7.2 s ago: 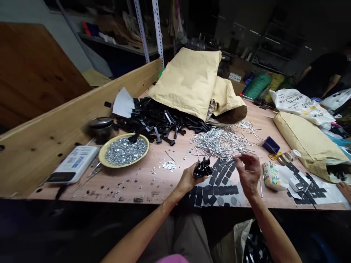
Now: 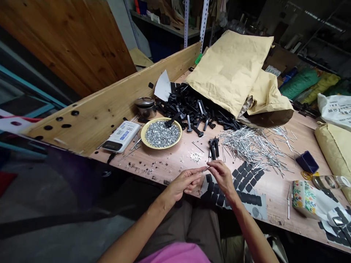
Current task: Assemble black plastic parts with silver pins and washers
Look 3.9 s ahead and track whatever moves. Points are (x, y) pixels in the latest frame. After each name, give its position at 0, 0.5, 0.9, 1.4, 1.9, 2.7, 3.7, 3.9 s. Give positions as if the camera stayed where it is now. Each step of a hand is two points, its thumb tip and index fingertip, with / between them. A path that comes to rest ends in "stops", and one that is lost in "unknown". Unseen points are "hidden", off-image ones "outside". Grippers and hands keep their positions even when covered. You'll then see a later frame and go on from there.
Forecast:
black plastic part with silver pin: (202, 170) (207, 178) (209, 177) (214, 181) (219, 179) (260, 183) (254, 180) (256, 175)
black plastic part with silver pin: hidden hidden hidden hidden hidden (211, 153) (223, 167) (222, 171)
left hand: (206, 174)/(209, 168) (209, 180)/(210, 182) (207, 181)/(212, 179) (211, 182)/(214, 182) (214, 181)/(217, 182) (213, 164)/(218, 166) (229, 174)/(238, 173) (229, 175)/(238, 172)
right hand: (209, 168)/(204, 165) (213, 178)/(207, 177) (216, 179)/(209, 177) (218, 181)/(215, 184) (225, 170)/(219, 185) (258, 183)/(253, 181) (251, 182)/(248, 186) (247, 185)/(243, 189)

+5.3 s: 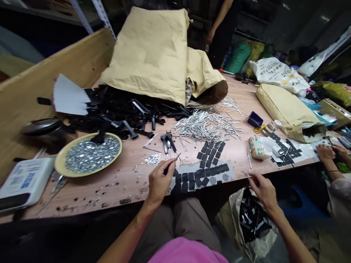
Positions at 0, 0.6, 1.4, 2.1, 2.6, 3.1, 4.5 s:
black plastic part with silver pin: (169, 165) (134, 169) (136, 166) (152, 161) (159, 160) (162, 161) (173, 167)
left hand: (173, 163)/(177, 160) (142, 163)/(146, 160) (140, 163)/(147, 158) (155, 161)/(162, 157) (160, 162)/(168, 156) (163, 164)/(171, 157) (171, 170)/(180, 166)
right hand: (248, 176)/(246, 175) (174, 153)/(172, 154) (158, 147)/(156, 149) (159, 155)/(163, 153) (165, 153)/(172, 151) (168, 157)/(164, 155) (176, 165)/(176, 165)

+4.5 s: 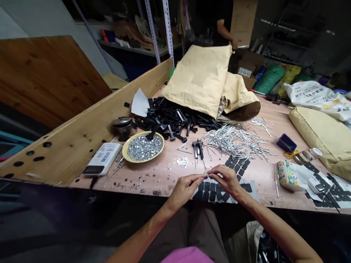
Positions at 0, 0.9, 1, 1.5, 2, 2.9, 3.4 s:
black plastic part with silver pin: (204, 177) (212, 185) (213, 187) (269, 181) (267, 182) (261, 188) (283, 217)
left hand: (202, 179)/(208, 178) (213, 176)/(212, 171) (216, 177)/(214, 173) (219, 181)/(214, 176) (220, 174)/(213, 170) (207, 164)/(212, 162) (210, 160)/(212, 162)
right hand: (208, 176)/(206, 176) (212, 181)/(207, 178) (213, 182)/(208, 182) (256, 169)/(253, 172) (251, 171)/(249, 175) (244, 181)/(243, 185) (280, 214)/(277, 214)

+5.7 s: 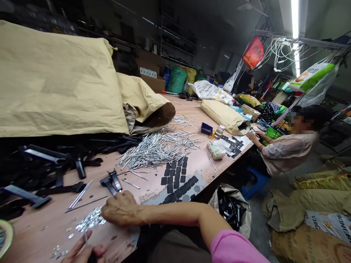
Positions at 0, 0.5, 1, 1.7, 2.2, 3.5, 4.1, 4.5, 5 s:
black plastic part with silver pin: hidden (92, 241) (109, 221) (135, 215) (143, 213) (145, 215) (145, 211) (142, 208) (145, 209)
right hand: (109, 212)/(108, 215) (108, 202)/(104, 211) (114, 206)/(115, 211) (138, 213)/(137, 215) (147, 210)/(145, 213) (147, 209)/(146, 212) (147, 206)/(146, 209) (143, 203)/(143, 206) (147, 206)/(146, 209)

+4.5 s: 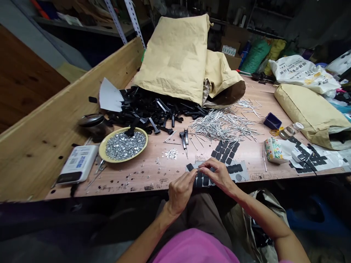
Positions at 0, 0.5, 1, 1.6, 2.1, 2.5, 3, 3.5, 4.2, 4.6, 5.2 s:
black plastic part with silver pin: (197, 170) (199, 173) (199, 172) (196, 175) (207, 173) (246, 156) (247, 153) (246, 155) hidden hidden hidden
black plastic part with silver pin: (183, 140) (183, 140) (183, 140) (183, 140) (183, 140) (183, 140) (183, 140) (183, 140) (183, 140) (183, 139) (172, 165)
left hand: (195, 175)/(200, 171) (200, 174)/(204, 181) (199, 174)/(204, 173) (199, 167)/(203, 167) (206, 165)/(207, 163) (190, 166)/(187, 159) (185, 167)/(181, 161) (186, 167)/(181, 161) (186, 165)/(185, 158) (182, 165)/(182, 157) (184, 168)/(192, 165)
right hand: (199, 168)/(198, 169) (201, 172)/(199, 173) (199, 171)/(200, 170) (205, 162)/(206, 169) (211, 166)/(210, 172) (231, 151)/(230, 154) (228, 151)/(227, 156) (229, 151)/(229, 155) (263, 186)/(267, 186) (188, 154)/(191, 157) (191, 166)/(198, 174)

